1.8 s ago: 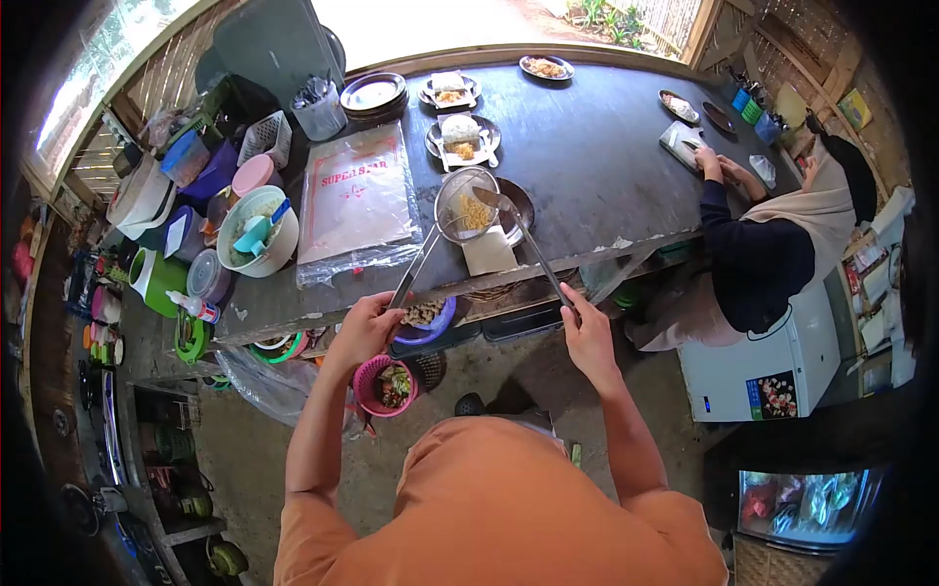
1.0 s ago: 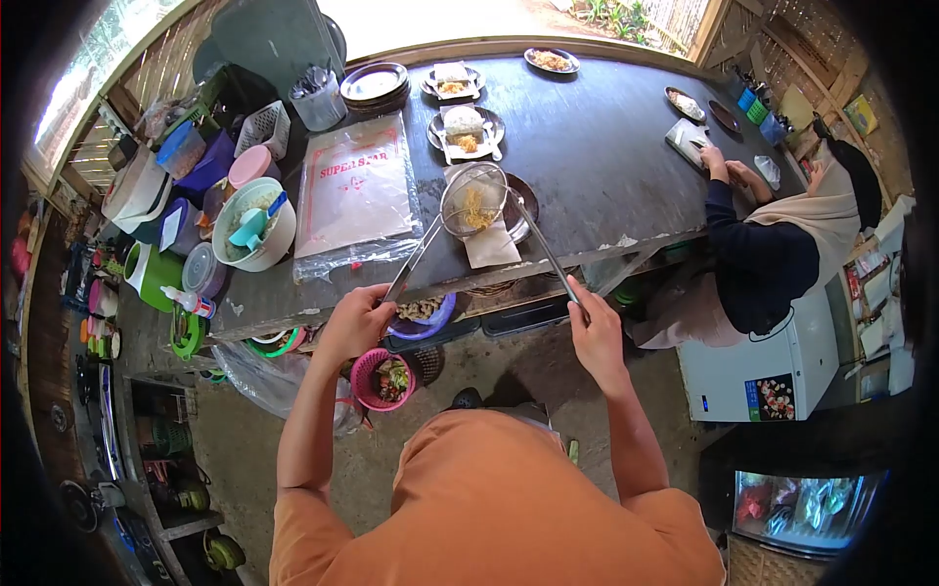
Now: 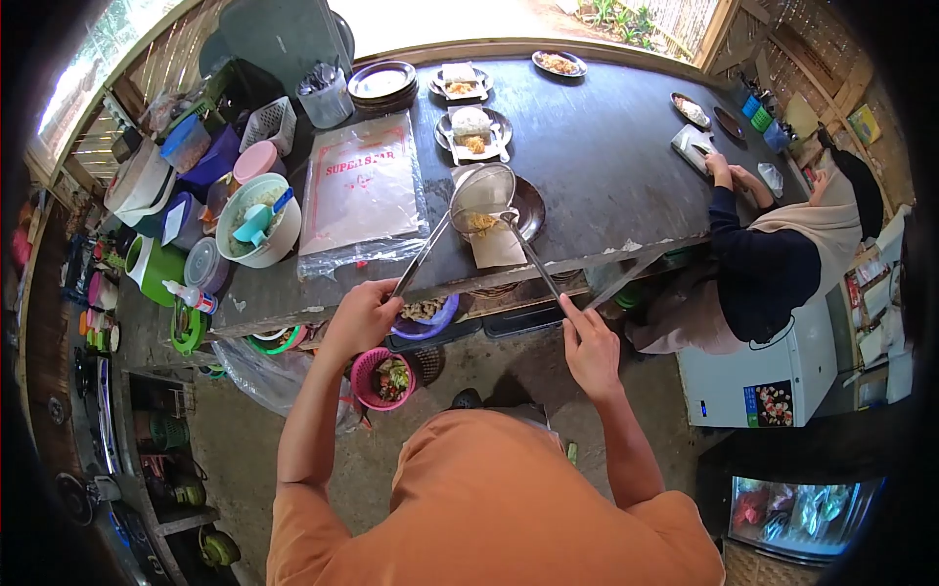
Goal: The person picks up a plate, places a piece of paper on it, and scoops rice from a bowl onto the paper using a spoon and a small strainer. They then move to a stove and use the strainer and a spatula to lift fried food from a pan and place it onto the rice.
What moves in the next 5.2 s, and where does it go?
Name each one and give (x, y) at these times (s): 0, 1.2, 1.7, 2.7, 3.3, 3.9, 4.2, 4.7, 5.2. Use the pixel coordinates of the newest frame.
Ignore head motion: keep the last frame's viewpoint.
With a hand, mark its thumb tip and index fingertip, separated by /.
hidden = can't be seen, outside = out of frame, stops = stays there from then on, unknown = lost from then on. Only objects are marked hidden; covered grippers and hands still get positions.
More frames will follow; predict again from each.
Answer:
metal mesh strainer: (471, 207) (470, 202) (471, 199) (475, 197) (471, 195) (471, 198) (462, 192) (460, 191) (470, 191)
long metal spatula: (531, 253) (531, 255) (531, 248) (537, 246) (557, 238) (555, 245) (554, 247) (546, 251) (532, 256)
right hand: (569, 324)/(565, 295) (569, 326)/(567, 298) (568, 324)/(568, 295) (588, 314)/(586, 288) (599, 305)/(598, 280) (592, 314)/(591, 289) (591, 314)/(593, 290) (581, 321)/(581, 296) (579, 327)/(574, 299)

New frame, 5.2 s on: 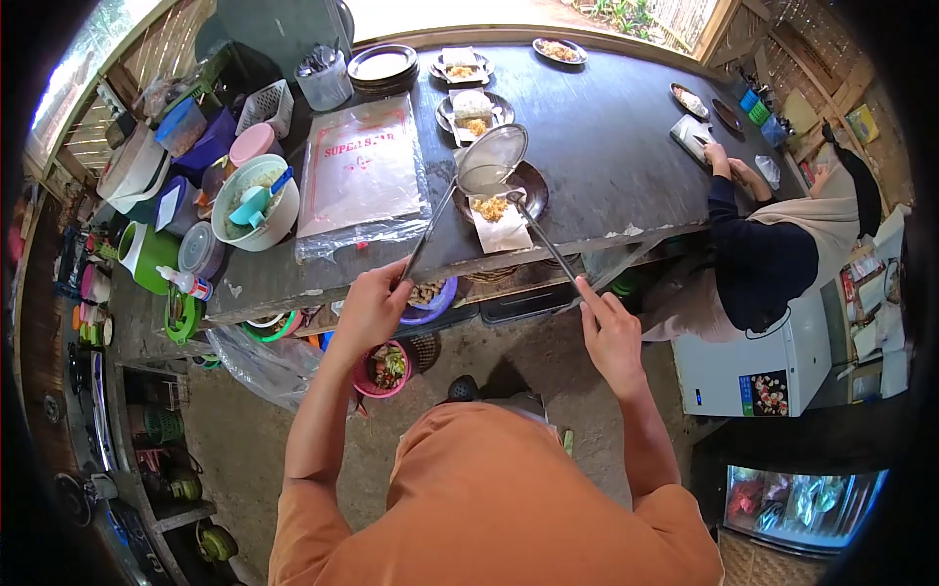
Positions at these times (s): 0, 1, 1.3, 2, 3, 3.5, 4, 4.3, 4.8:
metal mesh strainer: (478, 168) (493, 177) (494, 176) (477, 166) (475, 171) (479, 176) (474, 183) (467, 175) (464, 156)
long metal spatula: (540, 236) (549, 218) (547, 219) (548, 252) (544, 247) (555, 240) (559, 234) (553, 243) (549, 252)
left hand: (407, 283)/(417, 255) (417, 298)/(423, 264) (416, 298)/(421, 264) (406, 294)/(409, 261) (407, 297)/(410, 263) (404, 301)/(408, 269) (408, 303)/(414, 273) (402, 299)/(407, 271) (399, 290)/(404, 261)
right hand: (587, 308)/(582, 279) (597, 297)/(592, 269) (596, 298)/(591, 270) (600, 319)/(594, 293) (591, 312)/(586, 289) (603, 311)/(601, 285) (593, 310)/(595, 285) (584, 318)/(586, 296) (586, 321)/(586, 297)

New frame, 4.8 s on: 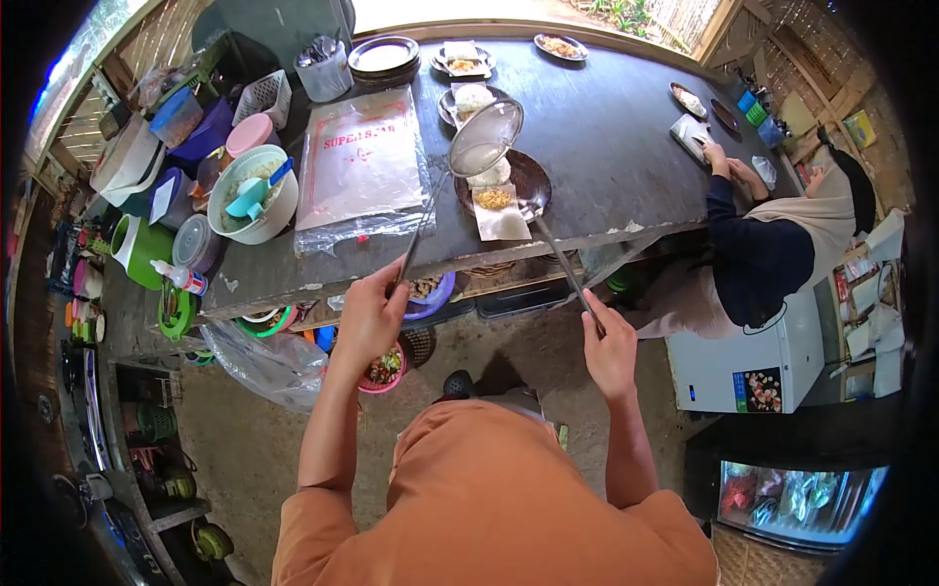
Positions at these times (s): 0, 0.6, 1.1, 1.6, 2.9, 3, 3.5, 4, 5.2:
metal mesh strainer: (474, 149) (471, 167) (484, 182) (352, 305) (97, 481) (86, 467) (59, 415) (52, 387) (55, 335)
long metal spatula: (555, 248) (554, 250) (534, 259) (524, 366) (122, 426) (111, 413) (77, 367) stops
left hand: (406, 284)/(411, 254) (404, 301)/(413, 273) (434, 307)/(438, 294) (336, 486)/(351, 461) (135, 511)/(134, 503) (121, 496)/(121, 489) (85, 443)/(85, 440) (69, 412)/(67, 409) (65, 371)/(67, 366)
right hand: (591, 316)/(591, 292) (585, 326)/(589, 303) (557, 330)/(564, 306) (537, 447)/(527, 423) (134, 442)/(134, 434) (121, 428)/(121, 420) (85, 384)/(82, 375) (73, 369)/(69, 365) (65, 364)/(67, 364)

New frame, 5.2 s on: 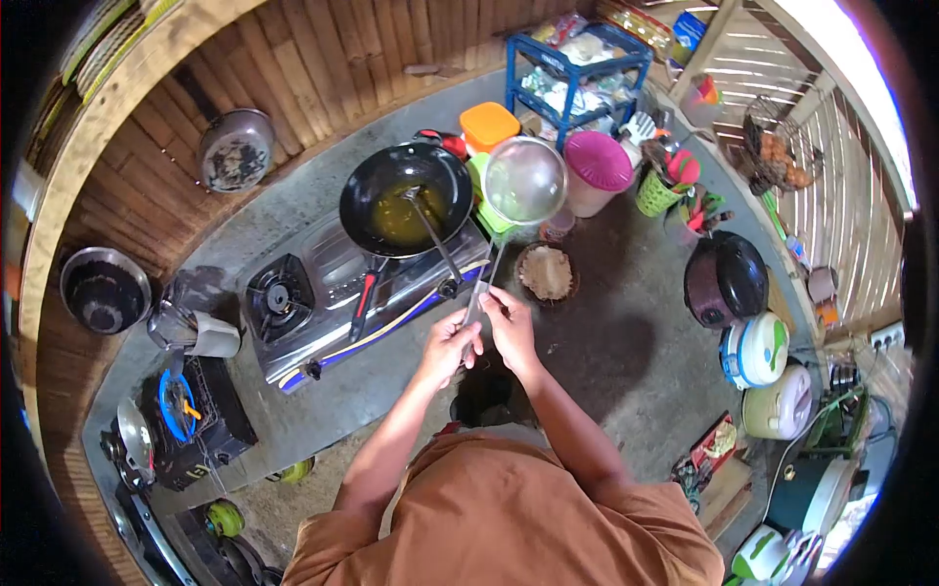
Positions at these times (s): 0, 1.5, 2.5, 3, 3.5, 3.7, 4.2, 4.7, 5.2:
metal mesh strainer: (519, 193) (535, 261) (550, 274) (550, 274) (550, 274) (550, 274) hidden hidden hidden
left hand: (478, 323)/(485, 309) (470, 334)/(459, 325) (449, 467)/(454, 463) outside outside outside outside unknown
right hand: (483, 295)/(480, 290) (512, 343)/(509, 340) (412, 585)/(409, 581) outside outside outside outside unknown

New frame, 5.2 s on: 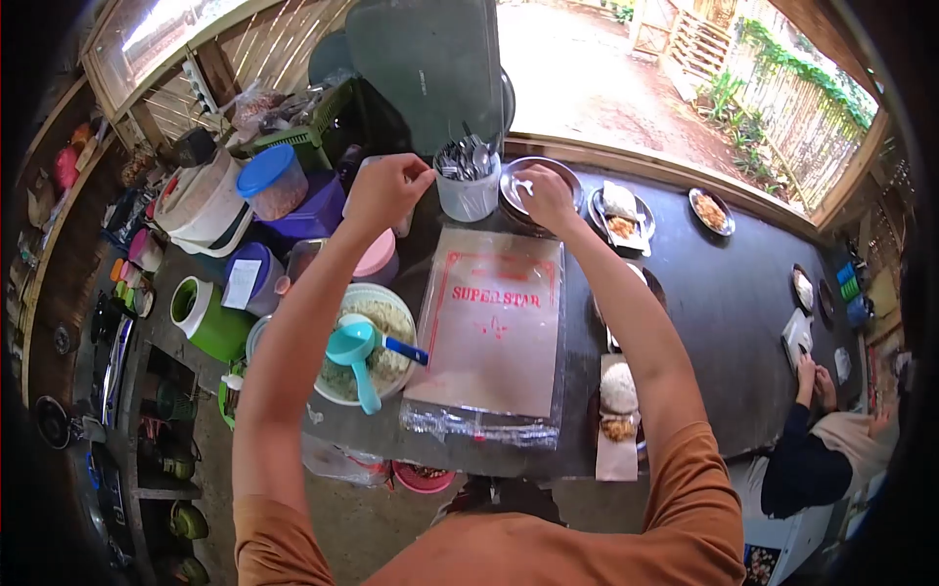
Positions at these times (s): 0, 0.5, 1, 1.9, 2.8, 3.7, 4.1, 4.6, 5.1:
brown plate with paper and rice: (622, 410) (622, 410) (622, 410) (622, 410) (622, 410) (632, 416) (632, 415) (634, 412) (650, 436)
portion of fried food: (619, 428) (619, 428) (619, 428) (619, 428) (619, 428) (624, 431) (624, 431) (624, 432) (639, 453)
metal spoon: hidden hidden (499, 125) (651, 477) (716, 467) (697, 453) stops
left hand: (433, 176)/(424, 177) (458, 169)/(449, 167) (450, 117)/(445, 119) (618, 381)/(616, 375) (635, 423)/(625, 407) (590, 424)/(582, 400) (591, 423)/(584, 395) (593, 425)/(583, 394) (611, 451)/(603, 419)
right hand: (520, 185)/(515, 177) (489, 152)/(485, 151) (503, 118)/(505, 114) (624, 389)/(618, 376) (676, 442)/(678, 428) (658, 437)/(661, 425) (659, 439)/(668, 420) (662, 432)/(672, 418) (669, 456)/(676, 441)

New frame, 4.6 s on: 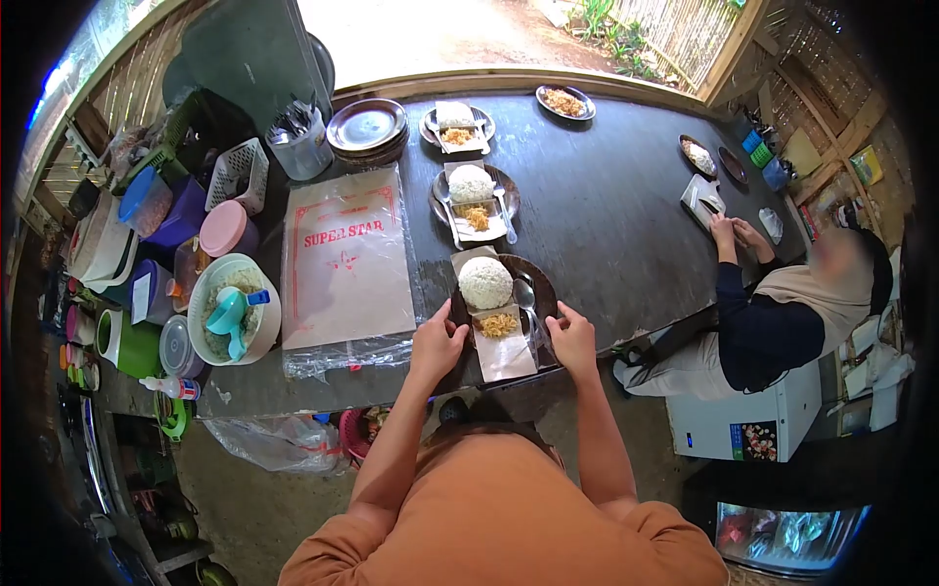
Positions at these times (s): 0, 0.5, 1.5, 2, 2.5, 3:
brown plate with paper and rice: (502, 302) (528, 322) (552, 141) (540, 128) (534, 118) (537, 111)
portion of fried food: (499, 325) (523, 343) (550, 150) (539, 137) (531, 128) (535, 118)
left hand: (466, 327)/(447, 300) (493, 349)/(474, 318) (535, 153)/(523, 159) (533, 143)/(521, 151) (529, 135)/(520, 142) (544, 139)/(529, 132)
right hand: (551, 318)/(561, 302) (572, 344)/(576, 326) (578, 161)/(580, 154) (562, 148)/(565, 143) (556, 140)/(559, 137) (582, 143)/(582, 141)

